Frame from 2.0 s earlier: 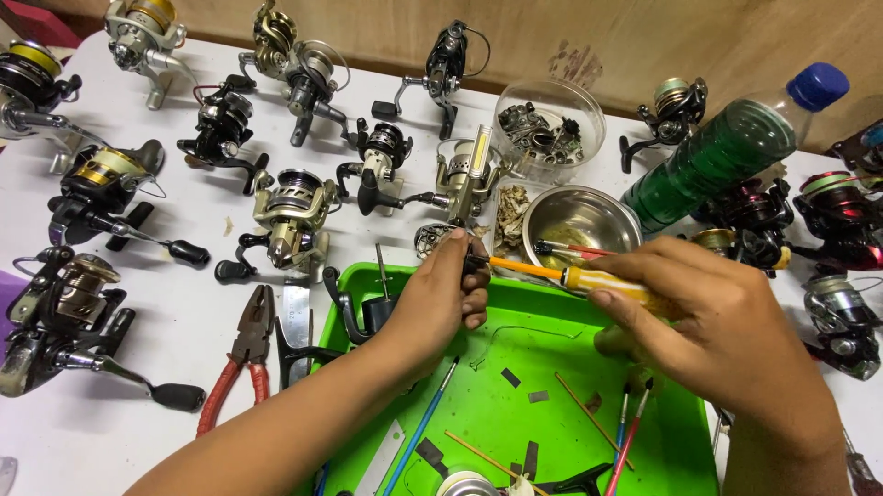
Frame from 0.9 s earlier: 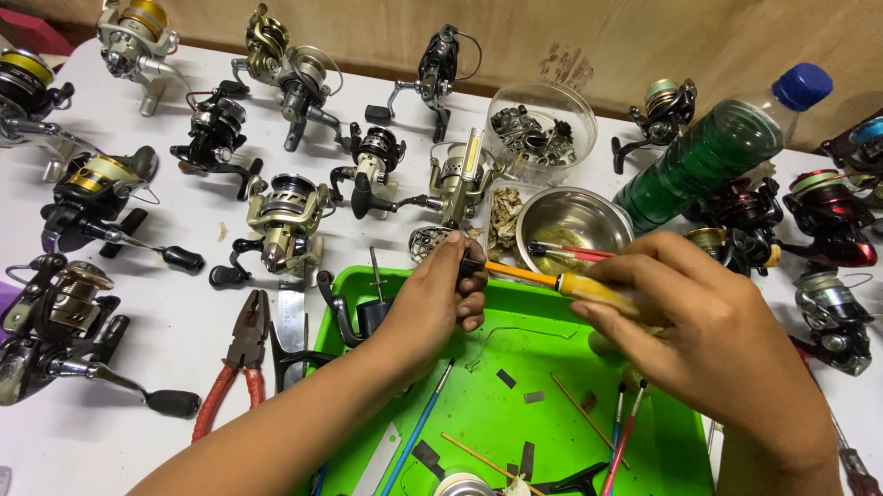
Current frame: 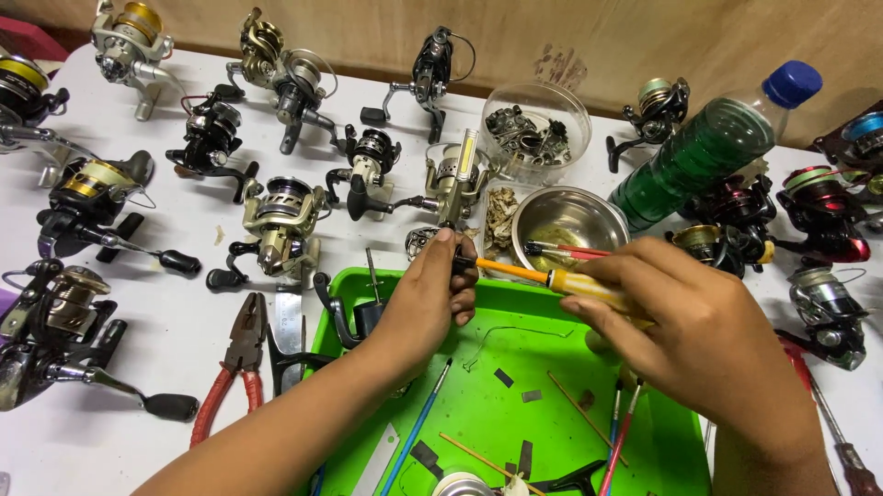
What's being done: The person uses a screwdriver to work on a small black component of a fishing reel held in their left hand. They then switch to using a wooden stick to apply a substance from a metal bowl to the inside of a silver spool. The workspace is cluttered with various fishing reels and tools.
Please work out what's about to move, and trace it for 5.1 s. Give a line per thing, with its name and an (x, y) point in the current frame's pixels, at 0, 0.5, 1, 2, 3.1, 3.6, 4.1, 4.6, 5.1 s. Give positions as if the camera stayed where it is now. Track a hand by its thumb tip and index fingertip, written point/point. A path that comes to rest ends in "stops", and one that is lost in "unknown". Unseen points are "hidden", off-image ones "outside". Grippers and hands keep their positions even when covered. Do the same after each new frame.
right hand: (576, 311)/(585, 266) (573, 311)/(578, 279) (573, 306)/(588, 292) (555, 325)/(574, 264) (569, 299)/(580, 261) (564, 305)/(575, 281) (562, 321)/(573, 271) (573, 323)/(598, 275) (569, 326)/(587, 282)

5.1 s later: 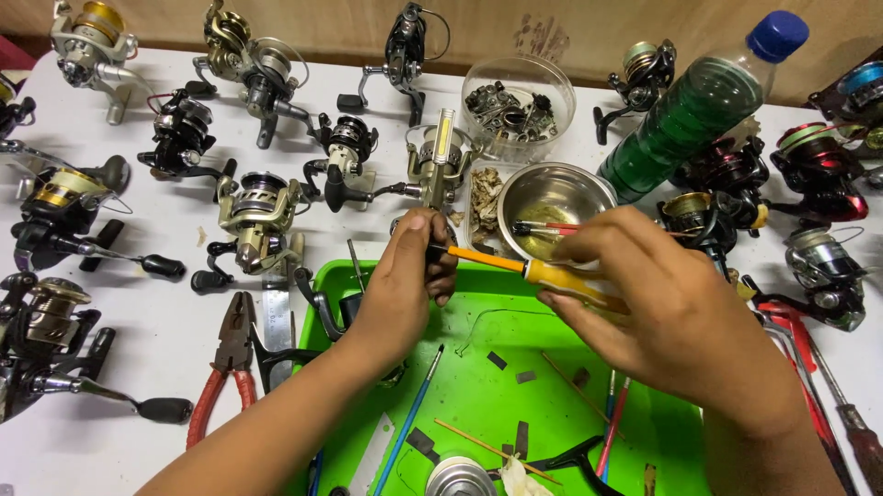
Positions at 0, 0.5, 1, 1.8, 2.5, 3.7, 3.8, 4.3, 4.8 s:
yellow-orange screwdriver: (541, 273) (547, 285) (558, 276) (598, 266) (589, 269) (551, 268) (550, 268) (542, 279) (546, 278)
left hand: (421, 221)/(442, 245) (417, 229)/(444, 250) (415, 214)/(444, 244) (421, 213)/(460, 246) (438, 230)/(482, 237) (425, 236)/(475, 221) (426, 237)/(476, 222) (422, 246)/(475, 218) (421, 250)/(473, 220)
right hand: (551, 304)/(566, 258) (554, 309)/(554, 273) (562, 303)/(560, 263) (605, 285)/(602, 252) (594, 297)/(592, 252) (552, 284)/(560, 257) (551, 282)/(558, 256) (544, 302)/(540, 263) (547, 286)/(556, 267)

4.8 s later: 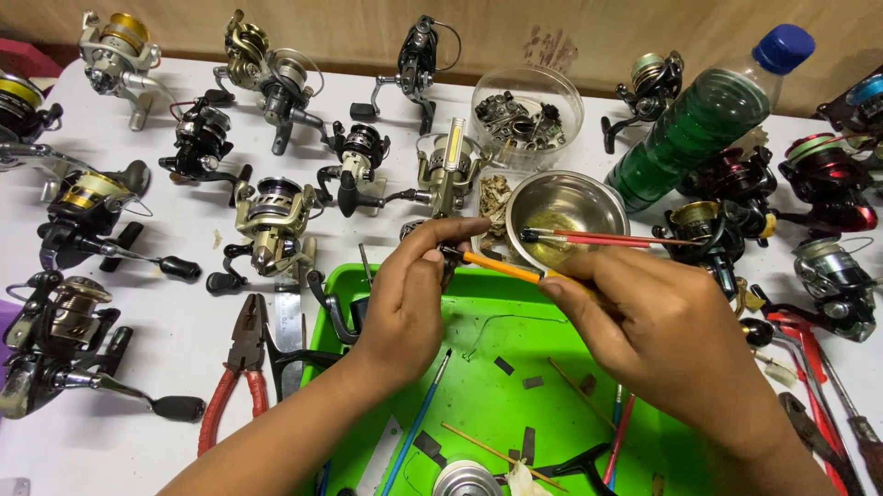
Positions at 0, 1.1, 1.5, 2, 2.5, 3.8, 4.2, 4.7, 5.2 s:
yellow-orange screwdriver: (552, 281) (547, 288) (548, 290) (550, 294) (539, 292) (543, 409) (538, 413) (838, 448) (738, 449)
round black reel drag knob: (450, 258) (447, 256) (447, 258) (453, 262) (453, 269) (482, 262) (496, 266) (499, 249) (507, 259)
left hand: (430, 252)/(481, 224) (430, 254)/(473, 216) (431, 253)/(478, 221) (437, 260)/(489, 239) (440, 266)/(491, 254) (495, 276)/(506, 236) (502, 286)/(512, 239) (502, 280)/(501, 221) (510, 293)/(511, 234)
right hand: (553, 289)/(561, 270) (544, 313)/(560, 274) (550, 315)/(563, 280) (543, 320)/(543, 264) (545, 318)/(513, 281) (569, 434)/(543, 401) (552, 436)/(540, 409) (823, 470)/(845, 431) (728, 466)/(744, 436)

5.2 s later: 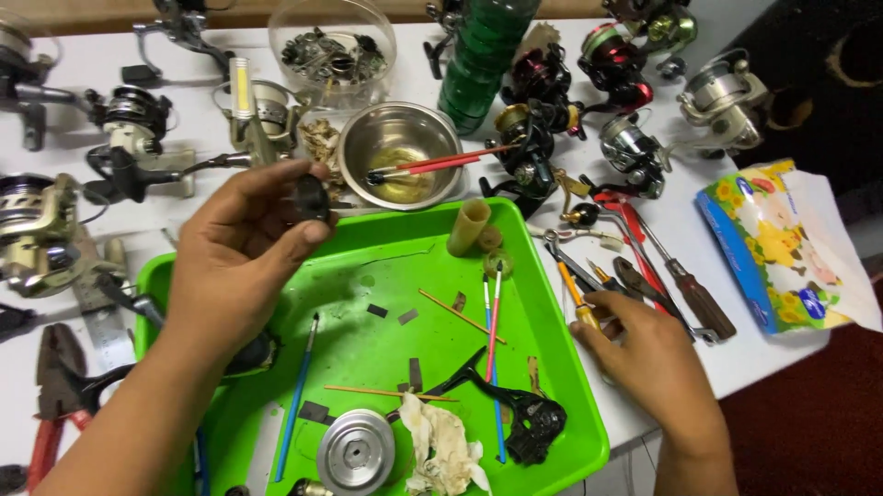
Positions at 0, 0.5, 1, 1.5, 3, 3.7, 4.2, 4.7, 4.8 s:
yellow-orange screwdriver: (585, 314) (571, 300) (555, 285) stops
round black reel drag knob: (310, 198) (356, 250) (353, 250) (356, 247) (374, 262) (378, 265) (380, 271) (360, 302) (308, 367)
left hand: (322, 233)/(309, 171) (360, 284)/(357, 222) (365, 287)/(359, 223) (369, 282)/(362, 219) (385, 297)/(380, 242) (389, 296)/(384, 242) (387, 305)/(384, 255) (295, 211)/(307, 185) (276, 208)/(212, 130)
right hand: (577, 330)/(586, 302) (381, 277)/(381, 248) (372, 256)/(360, 233) (363, 254)/(366, 239) (388, 270)/(389, 262) (400, 272)/(394, 259) (400, 283)/(394, 270) (367, 321)/(367, 299) (308, 384)/(314, 356)

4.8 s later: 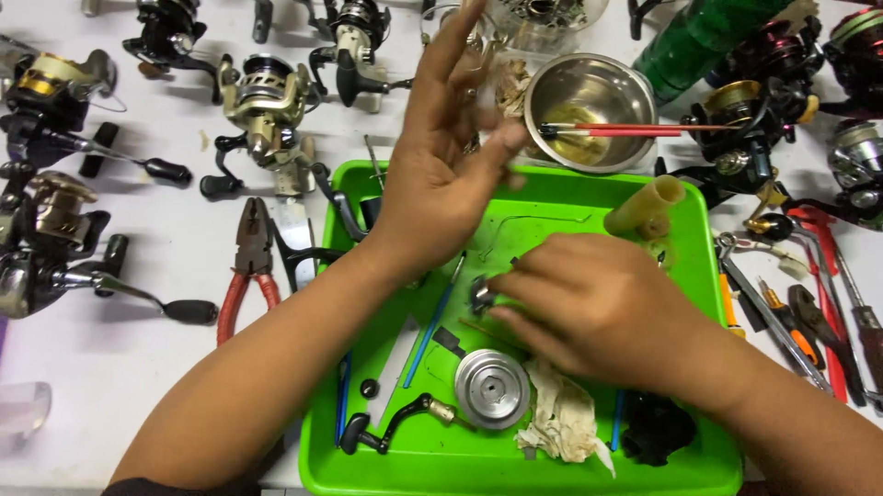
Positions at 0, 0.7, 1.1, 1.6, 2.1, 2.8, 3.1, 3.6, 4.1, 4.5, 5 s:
round black reel drag knob: (480, 296) (361, 367) stops
silver spool with yellow line: (491, 389) (491, 389) (491, 389) (491, 389) (491, 389) (548, 278) (582, 204) (571, 227) (574, 212) (570, 214) (568, 217)
left hand: (521, 131)/(486, 37) outside outside outside outside (494, 112)/(532, 60) (541, 140)/(575, 113) (559, 168)/(589, 163) (561, 196)/(582, 142) (550, 205)/(588, 133) (552, 218)/(609, 135)
right hand: (489, 311)/(499, 287) (410, 195)/(404, 157) (406, 151)/(432, 134) (413, 184)/(406, 141) (428, 217)/(420, 159) (553, 338)/(551, 238) (583, 252)/(616, 149) (573, 264)/(595, 180) (588, 263)/(633, 150) (575, 265)/(601, 181) (588, 257)/(586, 211)

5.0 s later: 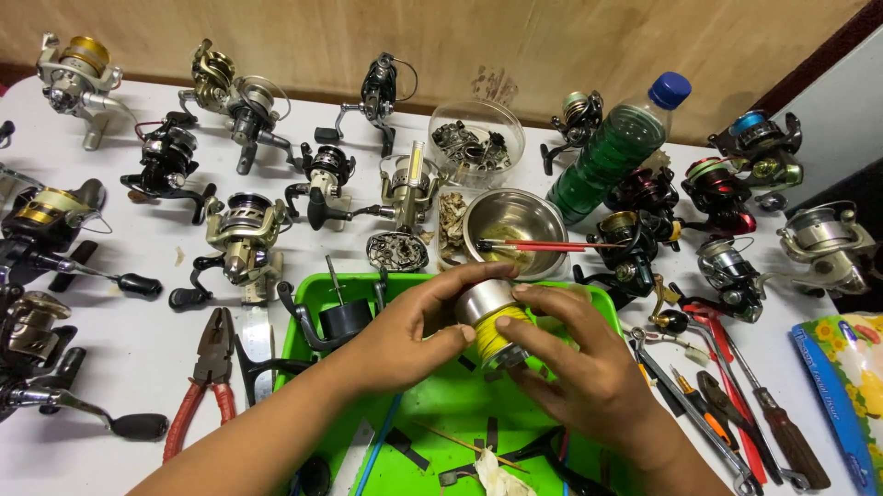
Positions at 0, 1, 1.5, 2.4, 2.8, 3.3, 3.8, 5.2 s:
silver spool with yellow line: (495, 325) (475, 306) (465, 305) (442, 263) (445, 259) (448, 270) (454, 281) (445, 301)
thin wooden stick: (536, 383) (536, 383) (536, 379) (634, 305) (537, 214) (521, 199) (625, 220) (553, 288)
left hand: (475, 331)/(512, 268) (466, 301)/(478, 261) (443, 271)/(479, 286) (460, 278)/(444, 245) (472, 304)/(438, 221) (478, 316)/(460, 234) (476, 332)/(460, 212) (462, 329)/(489, 257)
right hand: (512, 359)/(503, 324) (573, 329)/(583, 359) (538, 389)/(544, 380) (642, 299)/(637, 298) (523, 212)/(515, 203) (514, 197)/(514, 199) (611, 230)/(613, 202) (536, 297)/(540, 288)

